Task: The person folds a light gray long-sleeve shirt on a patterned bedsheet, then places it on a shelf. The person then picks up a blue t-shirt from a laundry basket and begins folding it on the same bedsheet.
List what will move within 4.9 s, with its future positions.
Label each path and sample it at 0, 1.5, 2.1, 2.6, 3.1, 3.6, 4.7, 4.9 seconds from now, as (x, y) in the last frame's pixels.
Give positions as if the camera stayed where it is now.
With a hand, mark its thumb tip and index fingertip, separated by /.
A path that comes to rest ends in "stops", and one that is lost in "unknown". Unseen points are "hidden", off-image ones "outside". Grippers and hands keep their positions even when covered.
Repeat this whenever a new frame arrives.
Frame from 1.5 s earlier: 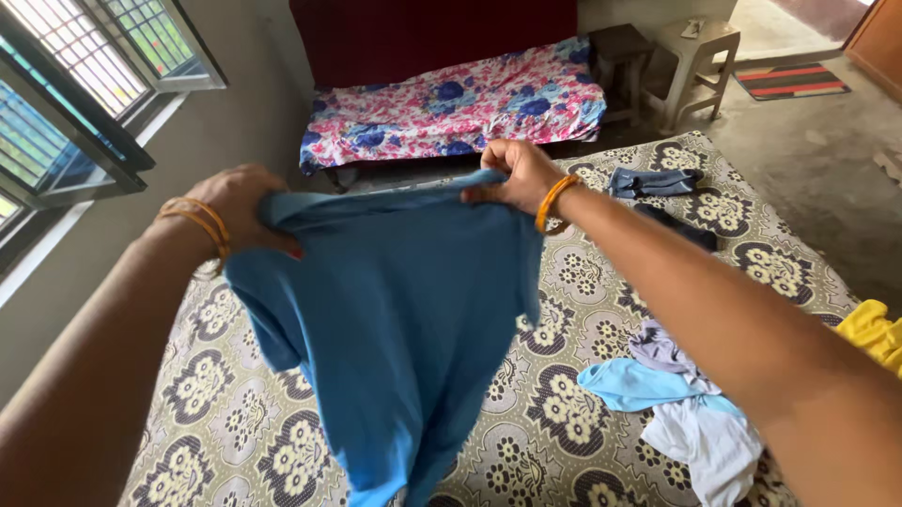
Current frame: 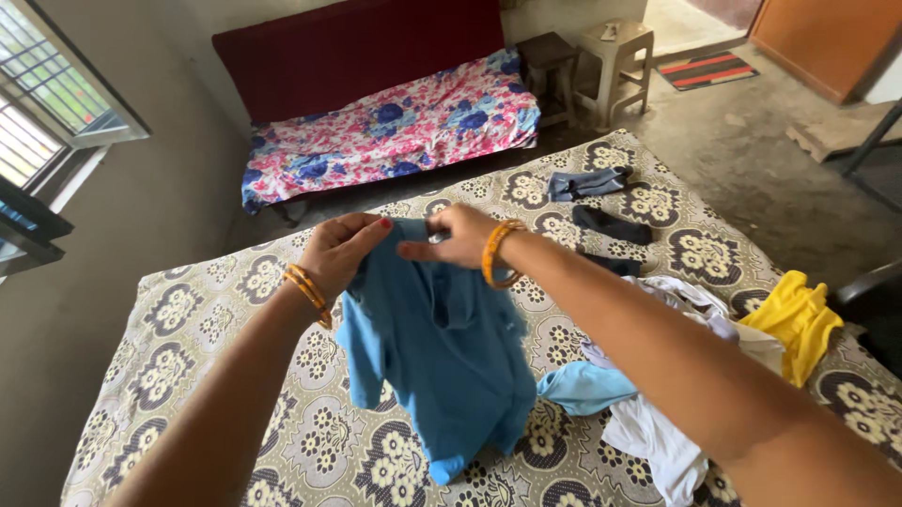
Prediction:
blue t-shirt: (434, 349) (465, 333) (444, 335) (435, 254) (440, 251) (445, 286) (805, 316) (701, 400)
left hand: (384, 225)/(392, 231) (396, 256)/(385, 261) (296, 263)/(315, 252) (291, 171)/(295, 140) (316, 175)/(306, 160) (326, 182)/(315, 169) (593, 105)/(608, 115) (563, 149)/(584, 151)
right hand: (409, 259)/(426, 248) (448, 237)/(443, 211) (513, 265)/(516, 235) (555, 78)/(559, 74) (555, 98)/(572, 96) (569, 124)/(587, 124) outside (801, 436)/(774, 415)

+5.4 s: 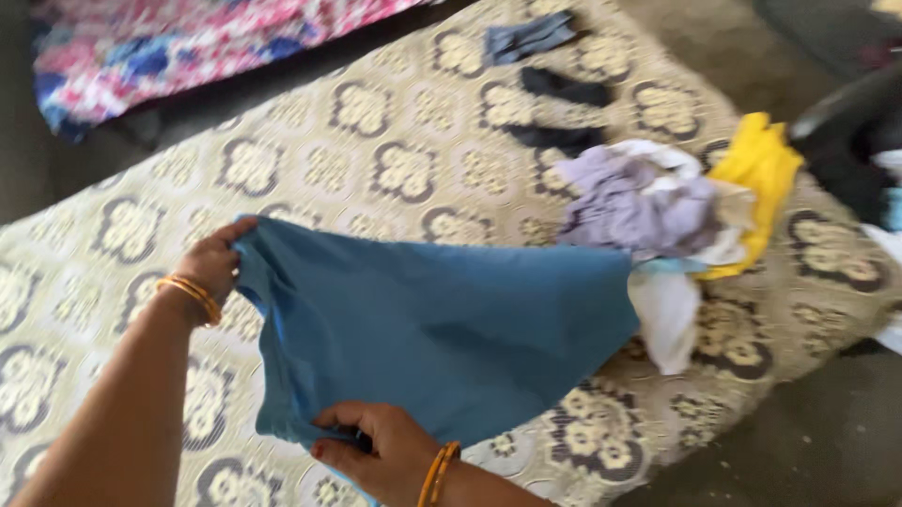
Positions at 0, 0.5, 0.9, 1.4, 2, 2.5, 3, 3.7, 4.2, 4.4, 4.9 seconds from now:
blue t-shirt: (430, 331) (408, 375) (409, 374) (412, 359) (368, 316) (364, 298) (356, 290) (342, 295) (342, 294) (351, 298) (354, 298)
left hand: (241, 259)/(259, 222) (251, 379)/(251, 354) (297, 361)/(300, 338) (308, 351)/(296, 343) (206, 279)/(206, 283) (207, 249)/(200, 247) (371, 323)/(355, 302) (343, 306)/(325, 287) (346, 307)/(326, 287) (348, 308)/(327, 289) (351, 312)/(330, 291)
right hand: (317, 452)/(317, 438) outside (505, 284)/(512, 268) (510, 248)/(518, 245) (448, 175)/(449, 175) (434, 171)/(435, 158) (378, 325)/(369, 299) (356, 301)/(341, 287) (341, 262)/(328, 243) (361, 263)/(349, 241) (332, 272)/(323, 249)

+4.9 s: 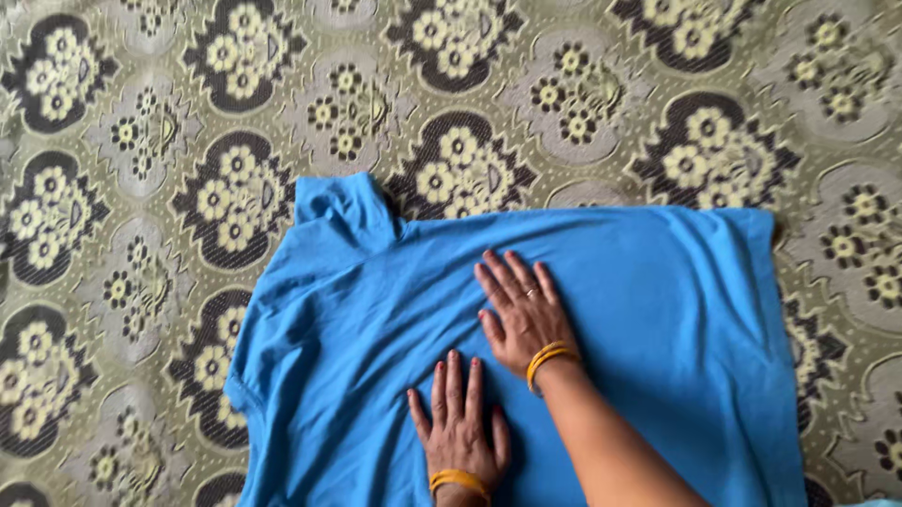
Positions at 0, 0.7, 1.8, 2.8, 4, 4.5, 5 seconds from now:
blue t-shirt: (514, 401) (498, 398) (517, 383) (508, 381) (498, 392) (510, 393) (522, 392)
left hand: (495, 413)/(471, 360) (370, 288)/(342, 239) (329, 214)/(323, 210) (352, 227)/(361, 211) (301, 234)/(324, 276) (257, 242)/(256, 234) (288, 224)/(295, 235)
right hand: (482, 317)/(480, 267) (485, 321)/(485, 268) (396, 320)/(386, 272) (392, 319)/(384, 271) stops

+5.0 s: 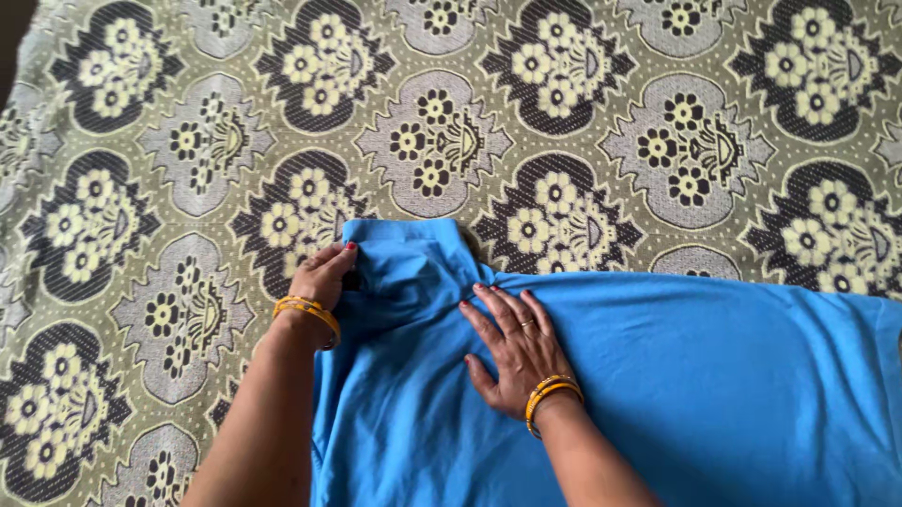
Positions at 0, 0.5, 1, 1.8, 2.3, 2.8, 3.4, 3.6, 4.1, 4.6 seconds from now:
blue t-shirt: (599, 437) (600, 366) (616, 393) (586, 398) (565, 385) (554, 392) (573, 417) (569, 415) (572, 391) (569, 417)
left hand: (353, 247)/(358, 256) (363, 150)/(357, 146) (352, 184)/(353, 183) (350, 280)/(348, 284) (363, 280)/(355, 289) (352, 275)/(347, 286) (332, 369)/(324, 369) (293, 349)/(293, 355) (365, 272)/(341, 273) (325, 299)/(314, 285)
right hand: (468, 365)/(464, 310) (489, 173)/(504, 160) (497, 206)/(517, 201) (504, 208)/(525, 186) (402, 178)/(397, 165) (387, 248)/(381, 183) (398, 361)/(399, 302) (403, 361)/(407, 304) (405, 359)/(405, 301) (409, 365)/(412, 307)

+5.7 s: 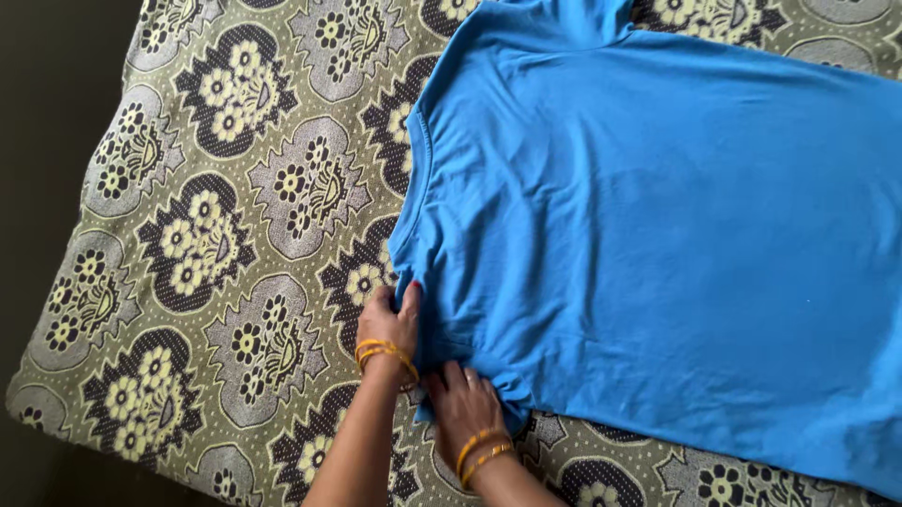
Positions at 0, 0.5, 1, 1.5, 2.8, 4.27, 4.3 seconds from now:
blue t-shirt: (648, 239) (657, 243) (646, 232) (667, 248) (659, 241) (671, 248) (673, 248)
left hand: (412, 285)/(396, 298) (395, 278)/(380, 277) (441, 372)/(421, 371) (415, 373)/(420, 378) (415, 379)/(407, 379) (469, 387)/(453, 365) (492, 394)/(483, 372)
right hand: (445, 410)/(428, 373) (452, 467)/(436, 440) (498, 435)/(508, 408) (523, 434)/(531, 425) (524, 472)/(517, 430) (590, 420)/(593, 404) (606, 422)/(614, 405)

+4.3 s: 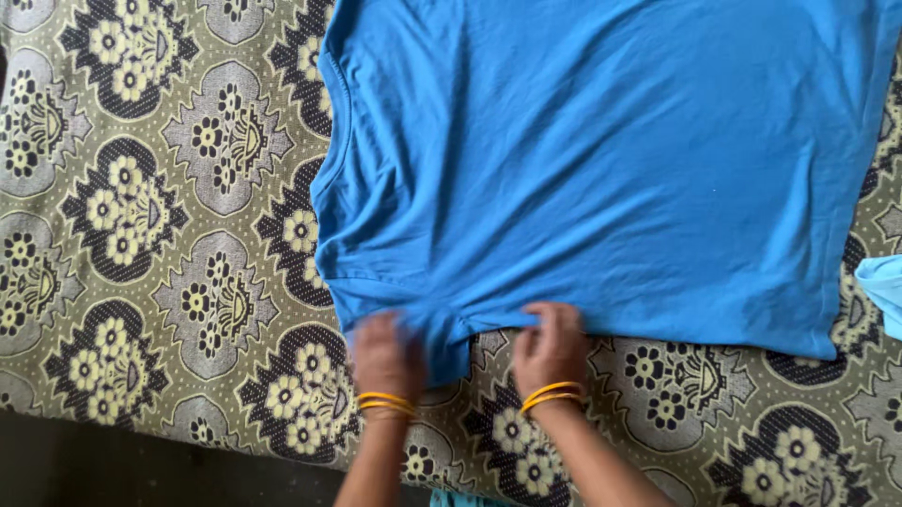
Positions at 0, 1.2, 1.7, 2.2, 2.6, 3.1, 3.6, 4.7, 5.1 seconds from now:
blue t-shirt: (585, 155) (516, 173) (516, 173) (516, 173) (533, 146) (572, 107) stops
left hand: (418, 331)/(406, 313) (525, 269)/(517, 225) (606, 168)/(610, 123) (639, 117)/(626, 50) (635, 109)/(622, 42) (640, 105)/(630, 37) (753, 69)/(767, 8) (663, 97)/(656, 31) (388, 258)/(344, 252)
right hand: (533, 331)/(537, 314) (556, 294)/(551, 238) (621, 191)/(651, 135) (762, 7)/outside outside (671, 183)/(703, 122) outside (868, 194)/(899, 143) (811, 277)/(843, 220)

